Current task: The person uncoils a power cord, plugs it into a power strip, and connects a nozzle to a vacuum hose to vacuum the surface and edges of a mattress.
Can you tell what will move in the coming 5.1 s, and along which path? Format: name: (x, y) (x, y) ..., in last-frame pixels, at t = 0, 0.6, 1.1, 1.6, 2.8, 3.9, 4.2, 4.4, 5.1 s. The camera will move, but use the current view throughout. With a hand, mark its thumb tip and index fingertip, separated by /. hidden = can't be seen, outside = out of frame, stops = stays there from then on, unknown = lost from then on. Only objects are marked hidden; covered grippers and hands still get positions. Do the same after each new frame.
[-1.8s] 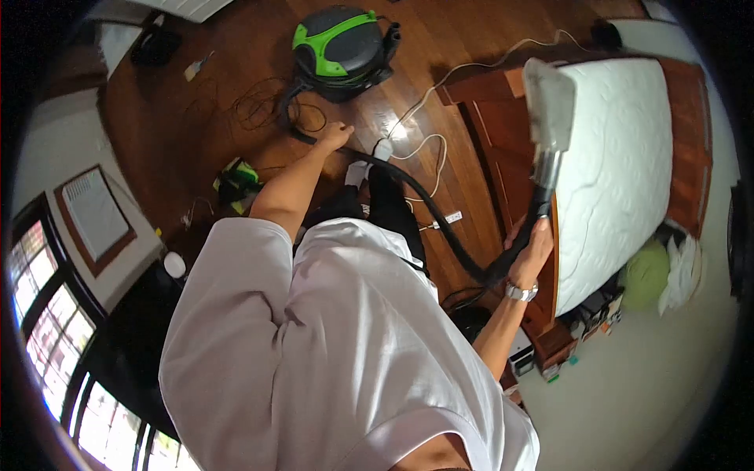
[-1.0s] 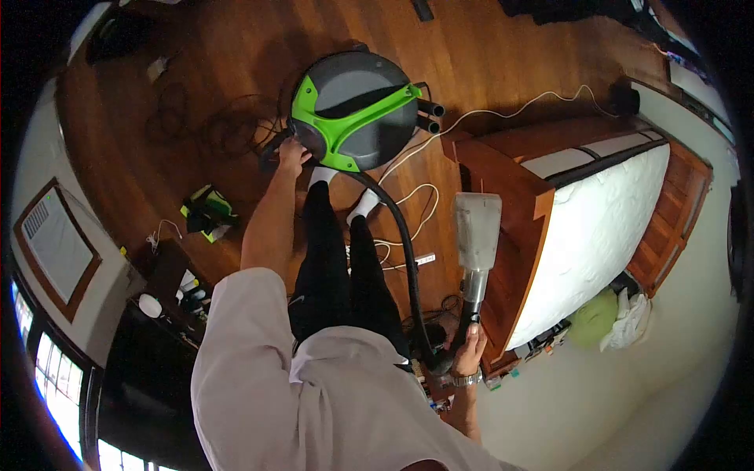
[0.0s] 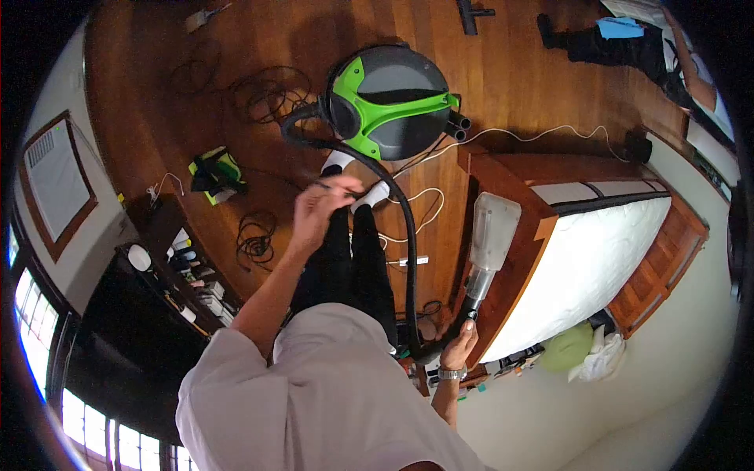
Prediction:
green and black canister vacuum: (389, 102) (389, 102) (389, 102) (389, 102) (465, 118) (458, 82) (471, 89) (472, 85) (510, 108)
black vacuum hose with clear nozzle: (467, 313) (465, 311) (473, 320) (460, 323) (470, 327) (469, 319) (475, 326) (472, 324) (484, 369)
black power cord: (328, 187) (301, 224) (268, 92) (268, 92) (268, 92) (268, 92) (268, 92) (268, 92) hidden
left hand: (328, 175)/(337, 180) (319, 230)/(306, 236) (332, 121)/(315, 103) (514, 82)/(515, 34) (470, 138)/(482, 98) (434, 88)/(400, 67) (454, 99)/(415, 78) (457, 93)/(416, 70) (616, 292)/(599, 321)
right hand: (472, 318)/(454, 319) (467, 320)/(451, 322) (475, 328)/(458, 328) (459, 332)/(445, 333) (471, 337)/(452, 336) (471, 329)/(448, 329) (477, 337)/(458, 335) (476, 335)/(456, 333) (486, 377)/(467, 372)

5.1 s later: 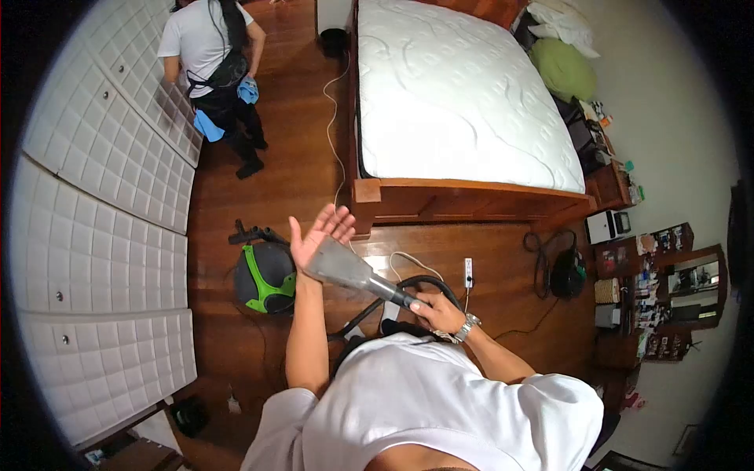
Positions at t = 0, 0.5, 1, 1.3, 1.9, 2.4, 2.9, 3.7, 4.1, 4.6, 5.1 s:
black vacuum hose with clear nozzle: (406, 301) (435, 270) (446, 230) (419, 176) (327, 67) (304, 37) (301, 18) outside outside outside outside
left hand: (291, 216)/(333, 202) (318, 191)/(358, 176) (316, 130)/(347, 114) (258, 101)/(287, 82) (278, 48)/(295, 53) (250, 9)/(271, 15) outside/(280, 5) outside outside outside outside
right hand: (412, 301)/(415, 314) (444, 269)/(447, 285) (455, 223)/(450, 244) (426, 165)/(420, 191) (344, 61)/(328, 67) (321, 29)/(303, 39) (307, 15)/(303, 22) outside/(304, 3) outside outside outside

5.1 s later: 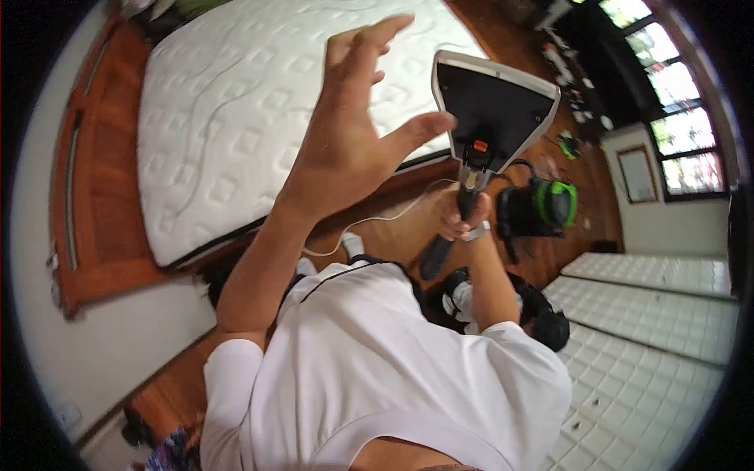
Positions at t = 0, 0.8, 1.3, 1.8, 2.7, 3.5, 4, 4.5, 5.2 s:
green and black canister vacuum: (538, 208) (538, 208) (538, 208) (538, 208) (538, 208) (538, 208) (538, 208) (538, 208) (516, 225)
black vacuum hose with clear nozzle: (467, 203) (477, 215) (415, 171) (408, 217) (395, 212) (349, 148) (321, 161) (111, 130) (62, 106)
left hand: (442, 117)/(411, 19) (517, 111)/(521, 61) (374, 43)/(362, 49) (390, 43)/(410, 55) (316, 61)/(315, 95) (241, 117)/(283, 108) (308, 121)/(326, 139) (112, 103)/(132, 107) unknown
right hand: (489, 193)/(457, 218) (502, 209)/(465, 227) (401, 169)/(404, 186) (393, 213)/(407, 216) (382, 218)/(384, 222) (348, 152)/(357, 168) (359, 152)/(333, 170) (388, 230)/(380, 249) (375, 220)/(365, 222)

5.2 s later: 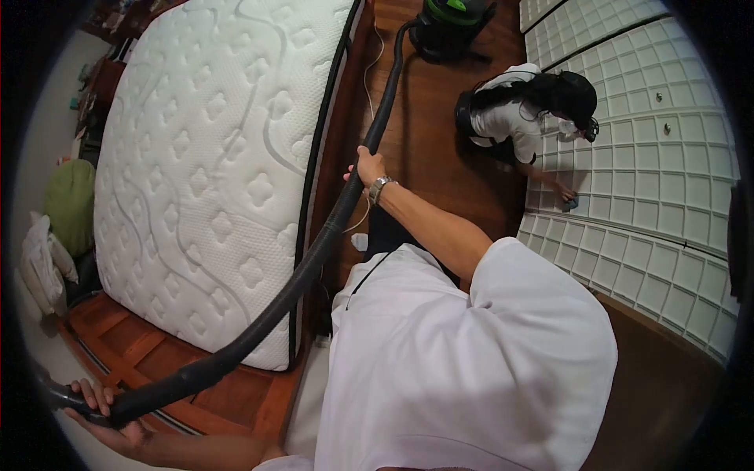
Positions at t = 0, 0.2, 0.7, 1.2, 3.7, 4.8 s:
green and black canister vacuum: (450, 26) (450, 26) (459, 38) (443, 59) (398, 92) (398, 92)
black vacuum hose with clear nozzle: (88, 403) (80, 407) (73, 400) (85, 397) hidden (90, 300)
right hand: (361, 144)/(358, 155) (363, 154)/(359, 165) (373, 219)/(368, 236) (351, 233)/(350, 247) unknown

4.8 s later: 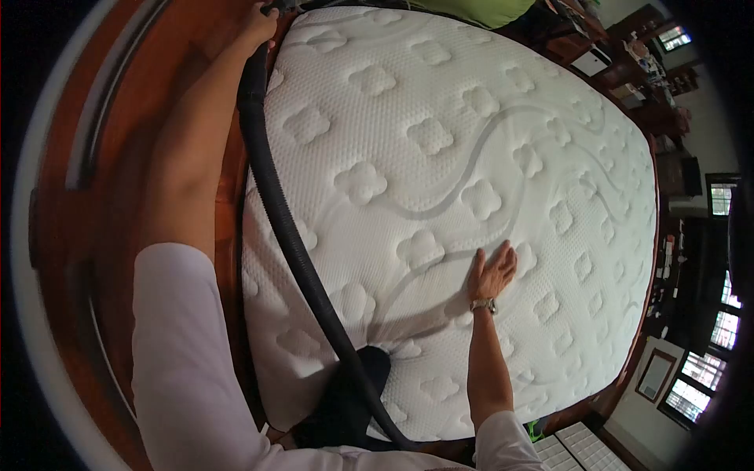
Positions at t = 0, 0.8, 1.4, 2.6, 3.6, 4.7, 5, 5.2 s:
black vacuum hose with clear nozzle: (269, 12) (287, 21) (277, 25) (264, 54) (256, 84) (366, 143) (393, 168) (380, 172)
left hand: (275, 8)/(268, 6) (294, 18)/(285, 10) (281, 25)/(277, 17) (265, 58)/(261, 44) (258, 91)/(251, 75) (368, 145)/(384, 108) (433, 205)/(419, 152) (421, 179)/(402, 168)
right hand: (481, 247)/(509, 239) (480, 248)/(508, 240) (479, 248)/(507, 242) (479, 247)/(506, 238) (385, 351)/(392, 328) (337, 256)/(367, 218) (336, 307)/(370, 260) (322, 337)/(356, 284)

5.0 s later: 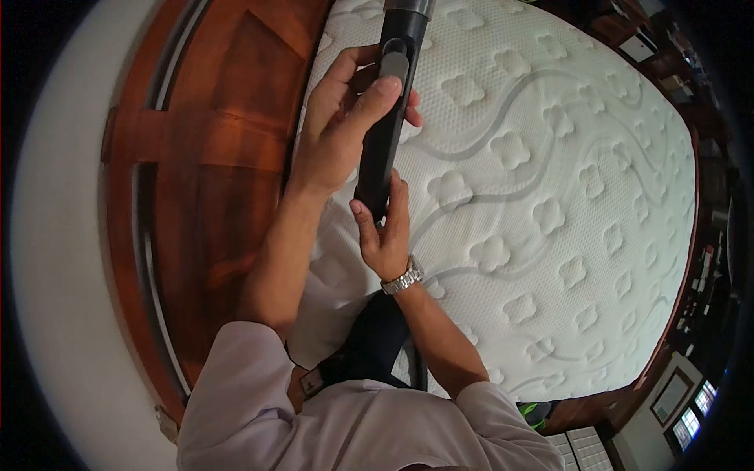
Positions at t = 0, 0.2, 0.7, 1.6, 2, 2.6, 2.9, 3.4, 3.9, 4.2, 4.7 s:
black vacuum hose with clear nozzle: (392, 78) (378, 75) (351, 103) (323, 18) (307, 33) (305, 48) (301, 59) (294, 77) (291, 94) (288, 104) (286, 122)
left hand: (395, 75)/(401, 60) (376, 52)/(384, 64) (342, 77)/(370, 87) (327, 18)/(321, 10) (315, 32)/(312, 25) (312, 48)/(306, 38) (308, 59)/(303, 50) (300, 78)/(296, 68) (297, 95)/(292, 84) (295, 106)/(289, 94) (292, 125)/(286, 112)
right hand: (355, 200)/(387, 163) (339, 219)/(372, 177) (337, 236)/(364, 199) (468, 129)/(487, 105) (421, 71)/(430, 50) unknown

